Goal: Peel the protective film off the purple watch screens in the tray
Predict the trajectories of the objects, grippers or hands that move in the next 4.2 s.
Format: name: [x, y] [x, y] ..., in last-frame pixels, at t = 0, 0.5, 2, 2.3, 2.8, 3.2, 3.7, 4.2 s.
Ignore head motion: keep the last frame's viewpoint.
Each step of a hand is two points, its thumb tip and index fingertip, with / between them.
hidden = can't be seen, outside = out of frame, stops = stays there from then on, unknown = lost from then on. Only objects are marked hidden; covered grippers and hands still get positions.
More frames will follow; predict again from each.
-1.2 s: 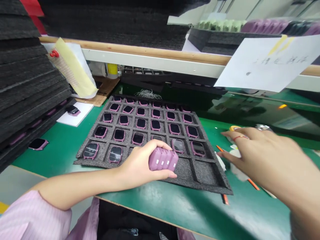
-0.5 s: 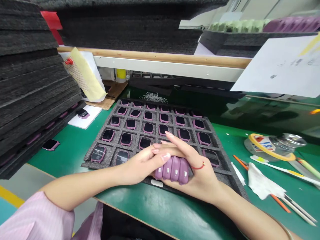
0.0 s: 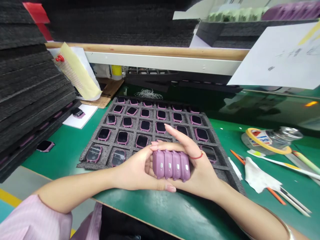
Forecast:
purple smartwatch: [185, 167] [187, 167] [174, 175] [172, 172] [170, 167] [171, 170] [171, 167] [180, 169]
purple smartwatch: [177, 165] [179, 165] [166, 173] [164, 170] [161, 167] [162, 168] [164, 165] [171, 166]
purple smartwatch: [168, 165] [170, 164] [157, 172] [155, 170] [153, 166] [154, 168] [156, 167] [163, 164]
purple smartwatch: [159, 164] [161, 163] [149, 173] [147, 170] [145, 166] [146, 167] [148, 167] [154, 162]
left hand: [178, 193]/[175, 155] [175, 180]/[180, 156] [170, 184]/[178, 164] [173, 186]/[174, 158] [174, 184]/[169, 155] [175, 187]/[173, 153] [171, 181]/[173, 155] [179, 202]/[166, 131]
right hand: [156, 176]/[166, 126] [156, 177]/[167, 126] [177, 138]/[152, 137] [179, 144]/[151, 138] [167, 153]/[149, 152] [174, 142]/[147, 144] [157, 171]/[151, 137] [150, 176]/[166, 126]

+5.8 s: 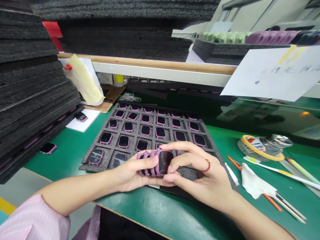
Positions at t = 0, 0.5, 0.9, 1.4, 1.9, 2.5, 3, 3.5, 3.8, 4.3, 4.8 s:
purple smartwatch: [165, 163] [165, 170] [163, 171] [165, 172] [166, 169] [192, 167] [189, 177] stops
purple smartwatch: [154, 163] [154, 169] [152, 169] [152, 171] [154, 165] [150, 156] [159, 164] [155, 164] [156, 164] [156, 167] [158, 168]
purple smartwatch: [147, 164] [146, 169] [145, 170] [146, 171] [148, 166] [143, 157] [148, 164] [145, 165] [146, 166] [145, 168] [147, 169]
purple smartwatch: [141, 164] [141, 168] [140, 169] [141, 170] [142, 166] [138, 158] [142, 165] [140, 167] [141, 167] [140, 169] [142, 170]
clear protective film: [166, 163] [167, 143] [165, 134] [164, 171] hidden hidden hidden hidden hidden hidden hidden
clear protective film: hidden hidden hidden hidden hidden hidden [158, 163] [156, 164] [157, 164] [187, 128] [159, 169]
left hand: [160, 159]/[170, 160] [153, 161]/[175, 165] [152, 156]/[174, 161] [154, 159]/[172, 159] [158, 156]/[167, 163] [159, 151]/[160, 149] [155, 143]/[166, 159] [154, 145]/[159, 161] [154, 145]/[163, 162] [155, 147]/[168, 162] [156, 148]/[168, 163]
right hand: [164, 171]/[169, 171] [164, 183]/[170, 152] [168, 178]/[175, 141] [196, 196]/[166, 185] [157, 179]/[159, 154] [188, 173]/[186, 159] [166, 175]/[167, 160] [161, 178]/[155, 171] [166, 174]/[158, 177] [200, 141]/[206, 134] [188, 195]/[162, 183]

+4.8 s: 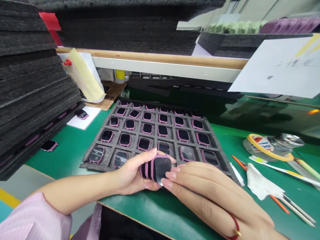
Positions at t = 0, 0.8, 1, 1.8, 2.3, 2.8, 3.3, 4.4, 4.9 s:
purple smartwatch: [162, 169] [161, 168] [167, 171] [230, 188] stops
purple smartwatch: [150, 169] [149, 171] [154, 173] [162, 167] [160, 164] [160, 167] [161, 166] [165, 172] [165, 176]
purple smartwatch: [143, 170] [143, 171] [147, 173] [148, 167] [146, 167] [146, 168] [147, 168] [148, 171] [151, 151]
clear protective film: hidden hidden hidden [161, 166] [160, 163] [186, 134] [165, 166] hidden hidden
left hand: [159, 147]/[171, 162] [161, 148]/[168, 167] [162, 151]/[169, 168] [161, 143]/[172, 163] [158, 141]/[163, 163] [159, 143]/[174, 162] [160, 145]/[170, 163] [163, 147]/[162, 165] [157, 136]/[162, 153]
right hand: [193, 198]/[166, 184] [158, 180]/[162, 154] [167, 178]/[167, 158] [186, 182]/[184, 163] [165, 165]/[165, 169] [195, 145]/[201, 140] [190, 179]/[169, 179] [163, 177]/[162, 158] [170, 167]/[169, 156]

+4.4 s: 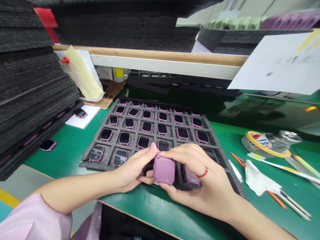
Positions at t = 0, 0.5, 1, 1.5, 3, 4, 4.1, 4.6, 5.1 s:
purple smartwatch: [148, 169] [151, 149] [159, 161] [160, 162] [157, 159] [165, 166] stops
thin orange stick: hidden hidden hidden hidden hidden [239, 208] [239, 208] [308, 165] outside
clear protective film: hidden [151, 149] [160, 157] [172, 137] [158, 159] hidden hidden hidden hidden
left hand: [163, 144]/[162, 163] [157, 134]/[162, 151] [157, 138]/[166, 162] [157, 140]/[177, 159] [157, 141]/[170, 158] [178, 167]/[170, 159] [179, 167]/[170, 160] [178, 168]/[171, 160] [174, 172]/[173, 164]
right hand: [163, 175]/[162, 156] [170, 165]/[169, 153] [168, 154]/[169, 159] [181, 154]/[178, 140] [163, 178]/[157, 172] [257, 178]/[257, 181] [250, 182]/[247, 186] [296, 165]/[295, 170] [311, 124]/[302, 132]

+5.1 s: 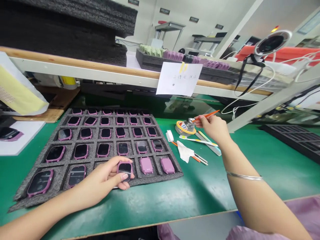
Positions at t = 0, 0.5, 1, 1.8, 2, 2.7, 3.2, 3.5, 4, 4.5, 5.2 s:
purple smartwatch: [125, 170] [127, 172] [126, 172] [126, 172] [127, 172] [123, 168] [119, 169] [105, 175] stops
purple smartwatch: [41, 183] [41, 183] [41, 183] [41, 183] [41, 183] [41, 183] [41, 183] [41, 183] [34, 189] [59, 182] [101, 145]
purple smartwatch: [77, 176] [77, 176] [77, 176] [77, 176] [77, 176] [77, 176] [77, 176] [77, 176] [77, 176] [73, 182] [103, 151]
purple smartwatch: [157, 145] [157, 145] [157, 145] [157, 145] [157, 145] [157, 145] [157, 145] [157, 145] [157, 146] [145, 146] [141, 147]
thin orange stick: [206, 115] [145, 149] [148, 158] [160, 149] [176, 142] [184, 164] stops
left hand: [130, 172]/[131, 164] [130, 175]/[133, 169] [129, 174]/[132, 167] [129, 174]/[132, 167] [128, 174]/[132, 166] [123, 160]/[123, 159] [109, 146]/[111, 159] [62, 125]/[72, 136] [48, 177]/[43, 178] [75, 173]/[76, 173] [111, 135]/[110, 140]
right hand: [196, 114]/[195, 119] [130, 156]/[133, 160] [133, 162]/[132, 166] [141, 149]/[142, 154] [174, 144]/[182, 153] [117, 177]/[110, 154] [118, 177]/[113, 158] [104, 181]/[102, 165] [159, 147]/[150, 144] [151, 148]/[142, 142] [144, 150]/[136, 145]

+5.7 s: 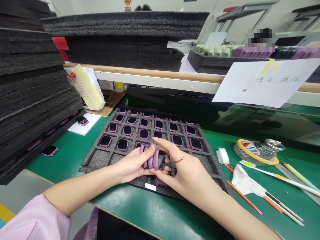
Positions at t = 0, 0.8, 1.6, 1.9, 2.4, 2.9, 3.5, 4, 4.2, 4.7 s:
purple smartwatch: [143, 157] [152, 164] [151, 163] [152, 162] [151, 164] [145, 164] [145, 170] [147, 173] [149, 168] [150, 161]
purple smartwatch: [147, 157] [160, 167] [159, 165] [159, 163] [158, 166] [152, 167] [152, 170] [154, 172] [157, 167] [158, 164]
purple smartwatch: [157, 159] [172, 166] [171, 166] [172, 164] [170, 166] [163, 169] [165, 171] [166, 170] [167, 166] [169, 166]
purple smartwatch: [151, 159] [166, 165] [165, 165] [166, 164] [164, 166] [157, 167] [159, 170] [160, 170] [162, 166] [164, 164]
left hand: [159, 143]/[163, 155] [171, 187]/[172, 165] [171, 187]/[167, 159] [171, 194]/[165, 157] [172, 190]/[167, 157] [173, 187]/[169, 161] [167, 188]/[171, 163] [168, 188]/[172, 161] [166, 185]/[167, 148] [172, 184]/[172, 160]
right hand: [158, 168]/[151, 142] [149, 177]/[157, 139] [148, 177]/[157, 136] [148, 176]/[157, 135] [148, 175]/[156, 137] [144, 185]/[154, 142] [145, 183]/[147, 153] [152, 186]/[152, 135] [144, 180]/[159, 130] [148, 174]/[163, 133]

